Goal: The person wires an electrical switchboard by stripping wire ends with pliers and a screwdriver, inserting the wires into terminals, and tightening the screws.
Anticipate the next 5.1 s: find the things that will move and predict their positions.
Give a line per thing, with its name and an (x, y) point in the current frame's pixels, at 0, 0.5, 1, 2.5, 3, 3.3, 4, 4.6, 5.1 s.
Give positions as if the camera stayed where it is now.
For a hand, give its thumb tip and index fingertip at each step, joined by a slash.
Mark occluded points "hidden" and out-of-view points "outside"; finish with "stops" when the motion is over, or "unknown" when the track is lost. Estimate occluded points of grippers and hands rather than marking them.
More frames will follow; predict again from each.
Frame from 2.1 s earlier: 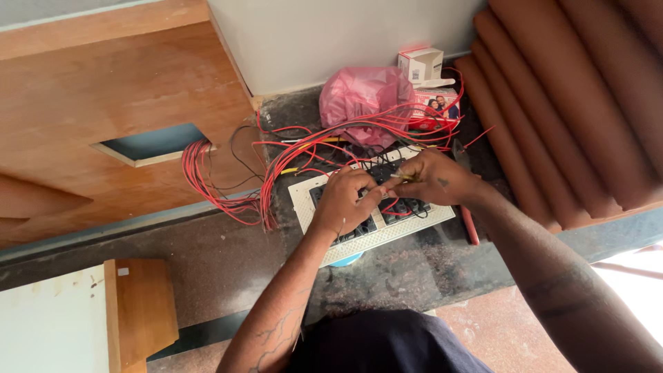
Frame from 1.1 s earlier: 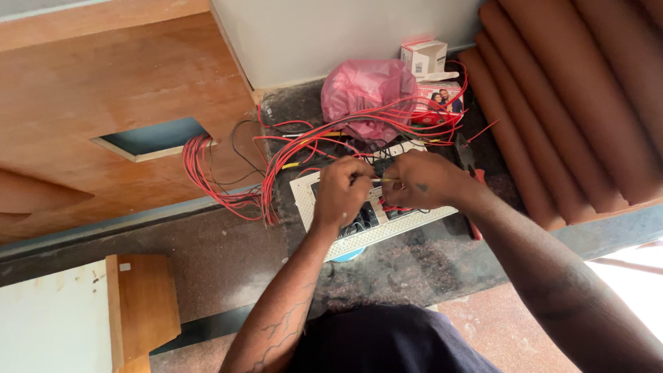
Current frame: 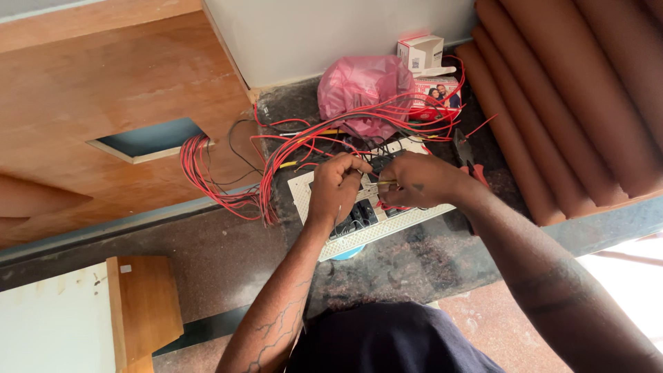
yellow tester screwdriver: (386, 183) (381, 186) (380, 179) (387, 192) (387, 200) (394, 204) (400, 212) (380, 199) (374, 191)
left hand: (355, 174)/(367, 170) (358, 176)/(371, 157) (366, 167)/(373, 161) (371, 195)/(382, 180) (375, 207)/(380, 195) (377, 209)/(383, 193) (376, 210)/(387, 188) (375, 206)/(381, 200) (384, 211)/(395, 195)
right hand: (388, 199)/(392, 197) (381, 200)/(379, 199) (379, 200)/(384, 190) (384, 208)/(384, 201) (379, 211)/(380, 192) (387, 213)/(387, 207) (406, 228)/(400, 211) (379, 215)/(380, 198) (363, 201)/(365, 185)

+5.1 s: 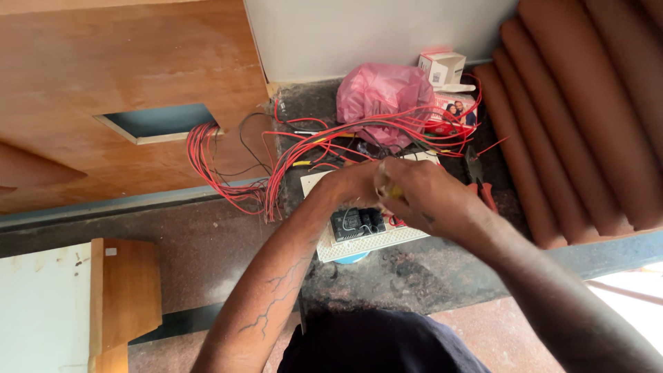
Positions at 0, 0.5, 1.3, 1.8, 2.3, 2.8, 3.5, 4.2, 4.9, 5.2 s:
yellow tester screwdriver: (394, 192) (394, 193) (396, 198) (402, 202) (399, 198) (391, 197) (395, 204) (390, 207) (386, 209) hidden
left hand: (394, 213)/(407, 198) (385, 209)/(396, 199) (380, 209)/(395, 197) (381, 209)/(396, 201) (383, 207)/(399, 200) (385, 204)/(395, 200) (392, 215)/(391, 206) (389, 213)/(389, 208) (384, 204)/(390, 197) (383, 201)/(393, 193)
right hand: (383, 201)/(385, 185) (382, 207)/(384, 177) (377, 206)/(393, 172) (387, 202)/(390, 172) (376, 198)/(384, 173) (373, 203)/(380, 180) (386, 216)/(391, 203) (399, 215)/(397, 208) (394, 210)/(392, 201) (397, 209)/(398, 208)

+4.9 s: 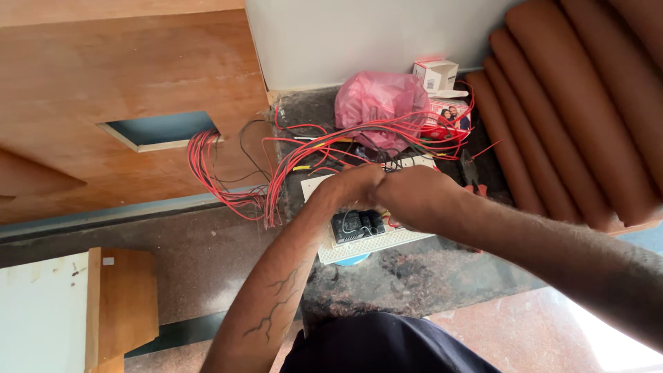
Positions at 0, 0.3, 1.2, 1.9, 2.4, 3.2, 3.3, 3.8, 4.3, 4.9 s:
left hand: (382, 210)/(388, 203) (380, 207)/(390, 199) (372, 191)/(389, 189) (368, 196)/(394, 193) (381, 199)/(399, 187) (372, 196)/(400, 189) (385, 202)/(402, 188) (383, 197)/(393, 193) (374, 192)/(387, 192) (377, 198)/(386, 194)
right hand: (394, 214)/(392, 206) (396, 213)/(397, 213) (391, 209)/(393, 191) (405, 212)/(406, 209) (393, 224)/(396, 203) (389, 223)/(399, 202) (397, 218)/(389, 199) (389, 221)/(390, 198) (396, 220)/(406, 216) (395, 212)/(397, 196)

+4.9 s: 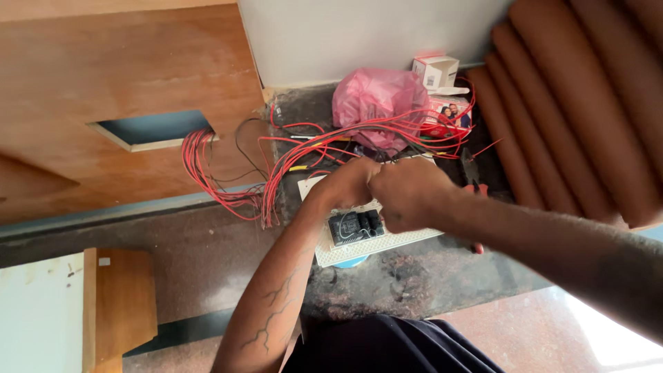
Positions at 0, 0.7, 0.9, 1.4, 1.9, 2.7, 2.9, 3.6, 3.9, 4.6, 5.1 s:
red-handled pliers: (474, 185) (474, 185) (474, 185) (474, 185) (474, 185) (468, 187) (475, 182) (404, 230) (399, 230) (393, 228) (401, 225)
white switchboard panel: (377, 209) (384, 199) stops
short red jumper wire: hidden (403, 178) (410, 183) (410, 187) (394, 175) (379, 187) (379, 186) (387, 185) (387, 188) (389, 189) (392, 188)
left hand: (377, 196)/(387, 191) (377, 174)/(388, 158) (406, 182)/(391, 174) (399, 197)/(392, 197) (386, 166)/(395, 149) (364, 190)/(360, 187) (366, 193)/(363, 189) (354, 196)/(362, 173) (357, 198)/(370, 174) (359, 201)/(375, 170) (376, 185)/(374, 189)
right hand: (395, 211)/(398, 194) (396, 262)/(396, 245) (392, 261)/(394, 241) (414, 207)/(424, 212) (395, 182)/(402, 177) (454, 222)/(488, 210) (466, 198)/(469, 204) (412, 269)/(397, 253) (408, 269)/(399, 258) (394, 261)/(407, 263) (389, 252)/(394, 269)

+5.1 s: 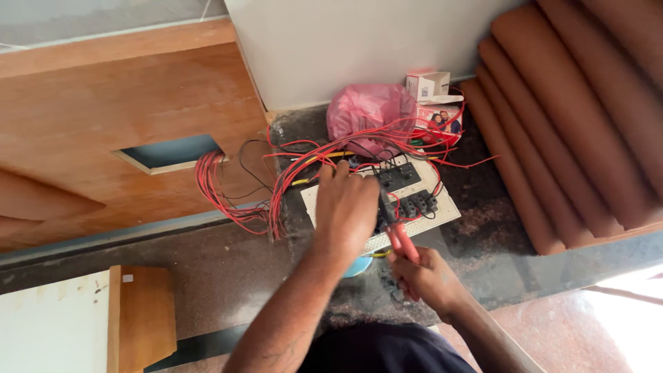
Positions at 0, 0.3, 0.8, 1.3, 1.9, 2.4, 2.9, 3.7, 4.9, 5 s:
red-handled pliers: (395, 229) (401, 226) (394, 226) (406, 217) (403, 223) (405, 221) (402, 222) (406, 220) (423, 214) (422, 217)
short red jumper wire: (386, 195) (388, 194) (391, 194) (371, 190) (373, 187) (384, 195) (382, 193) (375, 197) (399, 187) (398, 186)
left hand: (369, 193)/(368, 197) (381, 198)/(380, 191) (365, 201)/(365, 199) (365, 188)/(364, 178) (380, 201)/(366, 165) (381, 196)/(378, 195) (376, 194)/(373, 196) (396, 223)/(370, 210) (407, 190)/(398, 190) (406, 191)/(397, 190)
right hand: (387, 257)/(394, 273) (393, 255)/(398, 268) (391, 252)/(400, 271) (403, 254)/(395, 261) (408, 247)/(414, 244) (404, 244)/(407, 245) (402, 244)/(405, 248) (407, 241)/(419, 242) (416, 237)/(409, 254) (417, 241)/(410, 259)

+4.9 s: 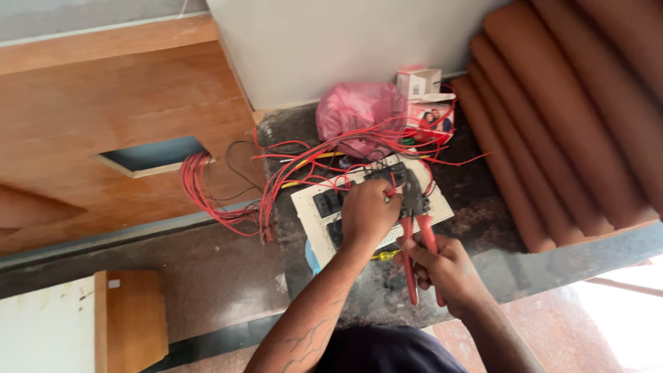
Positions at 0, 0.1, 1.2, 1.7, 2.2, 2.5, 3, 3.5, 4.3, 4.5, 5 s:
red-handled pliers: (416, 218) (415, 221) (425, 220) (422, 222) (417, 219) (422, 217) (419, 220) (419, 224) (417, 238) (417, 238) (432, 234)
short red jumper wire: (392, 190) (391, 189) (399, 197) (391, 190) (389, 191) (390, 191) (387, 190) (393, 198) (398, 207) stops
left hand: (400, 193)/(391, 193) (399, 194)/(389, 193) (401, 207)/(390, 203) (395, 193)/(394, 186) (393, 196)/(391, 194) (394, 195)/(393, 193) (391, 194)/(393, 195) (406, 218)/(389, 215) (402, 213)/(389, 219) (402, 211)/(388, 219) (405, 209)/(391, 213)
right hand: (409, 241)/(402, 258) (409, 245)/(403, 262) (423, 240)/(416, 251) (417, 245)/(416, 248) (416, 238)/(424, 247) (425, 236)/(430, 220) (420, 239)/(432, 242) (415, 240)/(427, 244) (409, 254)/(406, 268) (408, 252)/(405, 269) (425, 229)/(404, 247)

